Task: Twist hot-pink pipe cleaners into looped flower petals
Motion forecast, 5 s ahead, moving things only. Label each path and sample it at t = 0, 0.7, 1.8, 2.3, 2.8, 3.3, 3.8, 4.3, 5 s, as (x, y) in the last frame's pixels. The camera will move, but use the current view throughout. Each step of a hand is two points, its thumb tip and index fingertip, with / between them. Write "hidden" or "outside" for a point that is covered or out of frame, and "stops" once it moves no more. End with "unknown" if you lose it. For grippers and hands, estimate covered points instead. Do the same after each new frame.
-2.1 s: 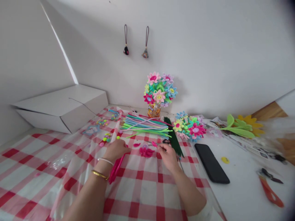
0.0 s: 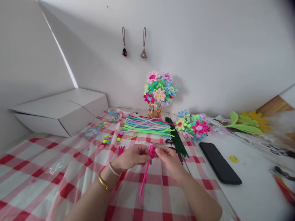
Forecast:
hot-pink pipe cleaner: (146, 171) (146, 165) (150, 148) (147, 146) (146, 147) (153, 155) (154, 155) (153, 158) (153, 160)
left hand: (151, 159)/(148, 160) (152, 160)/(152, 165) (151, 146)/(151, 152) (144, 140)/(143, 143) (146, 141)/(145, 146) (155, 151)/(154, 155) (154, 152)/(156, 152) (155, 151)/(159, 155) (156, 152)/(158, 154)
right hand: (157, 149)/(154, 149) (165, 145)/(170, 154) (166, 144)/(166, 147) (155, 153)/(156, 156) (163, 144)/(159, 145) (155, 154)/(154, 150) (157, 152)/(156, 149) (157, 152)/(155, 151) (157, 153)/(156, 152)

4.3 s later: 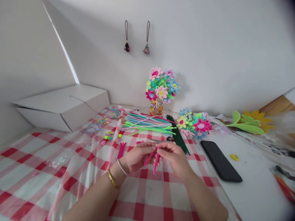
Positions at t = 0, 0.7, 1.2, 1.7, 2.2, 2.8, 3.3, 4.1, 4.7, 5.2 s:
hot-pink pipe cleaner: (155, 154) (155, 156) (154, 154) (154, 152) (155, 150) (156, 150) (155, 150) (156, 152) (157, 149) (156, 144)
left hand: (157, 147)/(161, 151) (158, 148)/(160, 151) (157, 148)/(158, 149) (156, 149)/(158, 150) (156, 151)/(156, 155) (156, 151)/(156, 154) (155, 150)/(155, 154) (157, 153)/(157, 157) (156, 151)/(161, 150) (151, 143)/(154, 142)
right hand: (159, 149)/(157, 147) (159, 149)/(158, 149) (161, 146)/(160, 144) (160, 147)/(158, 145) (161, 146)/(159, 145) (161, 146)/(158, 145) (160, 150)/(160, 138) (161, 151)/(162, 139) (161, 149)/(165, 143) (161, 145)/(165, 139)

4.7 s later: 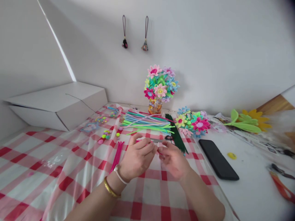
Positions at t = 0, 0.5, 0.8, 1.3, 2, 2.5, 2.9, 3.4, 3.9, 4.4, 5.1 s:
hot-pink pipe cleaner: (155, 148) (154, 143) (154, 144) (154, 143) (153, 142) (155, 143) (159, 155) (155, 145) (155, 143) (155, 144) (154, 148)
left hand: (154, 150)/(159, 149) (149, 142)/(152, 141) (150, 142)/(152, 142) (154, 144)/(154, 144) (156, 144)/(156, 144) (158, 147)/(158, 152) (161, 158)/(162, 164) (153, 142)/(156, 144) (155, 142)/(156, 145) (157, 144)/(156, 145) (155, 146)/(155, 149)
right hand: (159, 148)/(163, 142) (159, 144)/(164, 138) (159, 144)/(165, 138) (160, 144)/(167, 140) (158, 147)/(166, 143) (158, 152)/(160, 147) (162, 144)/(163, 142) (160, 146)/(162, 142) (159, 145)/(157, 143) (159, 145)/(157, 146) (158, 149)/(154, 145)

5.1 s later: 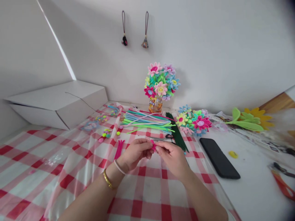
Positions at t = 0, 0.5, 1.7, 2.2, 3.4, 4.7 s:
left hand: (154, 144)/(155, 148) (154, 147)/(154, 150) (153, 150)/(154, 150) (151, 152)/(152, 152) (157, 150)/(159, 150) (156, 144)/(155, 147)
right hand: (158, 147)/(154, 144) (156, 150)/(151, 146) (156, 150)/(152, 151) (155, 152)/(152, 153) (159, 149)/(160, 158) (160, 144)/(158, 144)

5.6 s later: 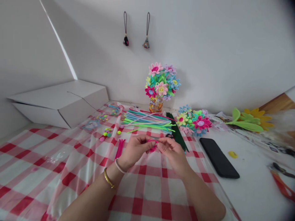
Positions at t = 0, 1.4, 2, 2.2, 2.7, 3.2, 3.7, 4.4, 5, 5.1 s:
left hand: (157, 142)/(157, 145) (154, 139)/(155, 142) (156, 143)/(157, 142) (156, 143)/(156, 142) (157, 141)/(157, 143) (158, 142)/(159, 143) (157, 143)/(158, 143) (152, 138)/(152, 141) (153, 138)/(154, 144) (154, 139)/(154, 144)

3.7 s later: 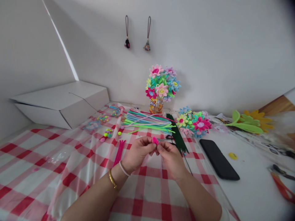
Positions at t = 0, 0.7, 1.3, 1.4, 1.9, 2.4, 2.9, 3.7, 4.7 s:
left hand: (158, 144)/(158, 144) (153, 139)/(152, 142) (153, 139)/(154, 145) (154, 140)/(154, 145) (154, 140)/(154, 144) (154, 141)/(155, 146) (155, 141)/(156, 145) (151, 139)/(151, 143) (155, 141)/(156, 141)
right hand: (159, 144)/(158, 147) (157, 146)/(157, 145) (156, 146)/(156, 146) (157, 146)/(157, 145) (158, 145)/(157, 147) (158, 146)/(157, 149) (158, 145)/(158, 146) (158, 145)/(158, 146) (160, 143)/(159, 141)

